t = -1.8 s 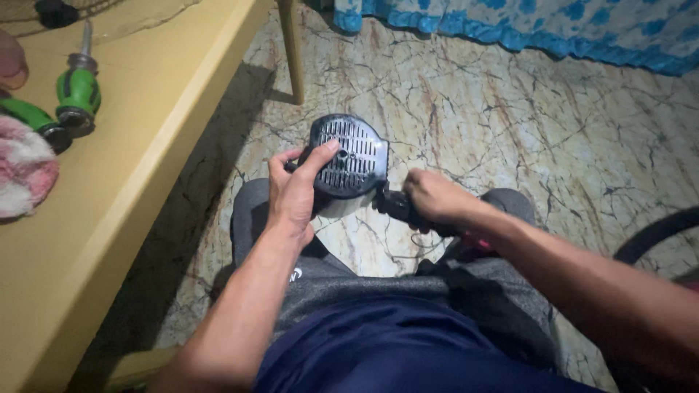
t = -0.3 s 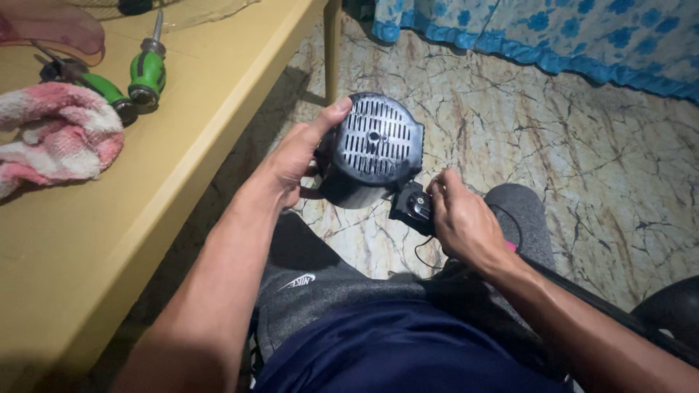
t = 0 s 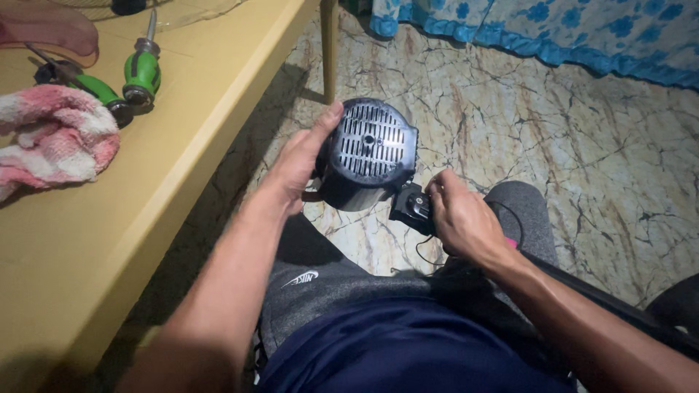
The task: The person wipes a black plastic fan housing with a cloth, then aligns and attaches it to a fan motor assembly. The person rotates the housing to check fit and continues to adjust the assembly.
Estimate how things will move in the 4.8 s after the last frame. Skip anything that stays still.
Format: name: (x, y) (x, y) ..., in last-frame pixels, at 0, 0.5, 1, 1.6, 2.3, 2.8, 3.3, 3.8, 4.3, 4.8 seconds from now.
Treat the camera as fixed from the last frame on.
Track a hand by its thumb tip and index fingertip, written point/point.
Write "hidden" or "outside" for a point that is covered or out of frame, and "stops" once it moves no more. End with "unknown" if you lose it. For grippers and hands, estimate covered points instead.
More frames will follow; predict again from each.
black vented plastic fan housing: (367, 151) (358, 168) (347, 175) (322, 174) (345, 178) (352, 182) (344, 180) (348, 181) (350, 190) (349, 192)
black fan motor assembly with stand: (422, 212) (417, 220) (412, 222) (400, 234) (422, 235) (424, 237) (418, 238) (419, 235) stops
left hand: (334, 111)/(351, 141) (324, 131)/(339, 138) (313, 136)/(330, 149) (284, 129)/(319, 147) (314, 135)/(340, 146) (323, 141)/(336, 145) (316, 143)/(341, 153) (322, 144)/(336, 154) (327, 158)/(332, 155) (321, 165)/(313, 152)
right hand: (434, 188)/(438, 190) (423, 193)/(424, 194) (408, 194)/(408, 202) (391, 203)/(395, 217) (403, 186)/(397, 194) (403, 192)/(389, 188) (395, 198)/(387, 210) (399, 198)/(384, 201) stops

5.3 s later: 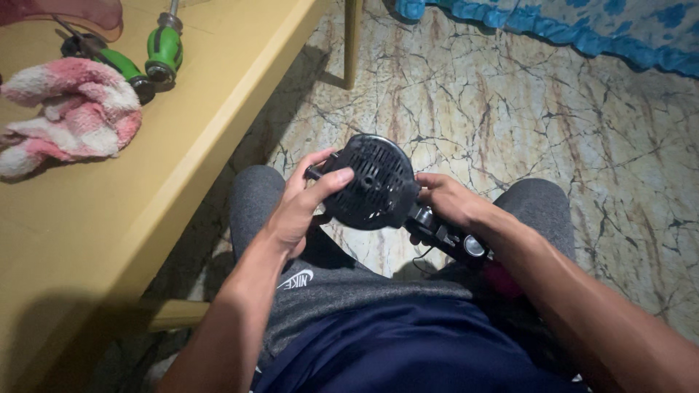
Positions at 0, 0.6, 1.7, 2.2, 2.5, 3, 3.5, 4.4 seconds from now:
left hand: (344, 176)/(336, 149) (347, 160)/(336, 148) (345, 179)/(333, 153) (340, 180)/(333, 153) (342, 173)/(332, 158) (335, 157)/(332, 162) (331, 159)/(333, 173) (340, 174)/(333, 162)
right hand: (415, 196)/(394, 193) (418, 192)/(402, 197) (414, 198)/(393, 199) (416, 200)/(394, 199) (412, 201)/(392, 202) (409, 205)/(393, 211) stops

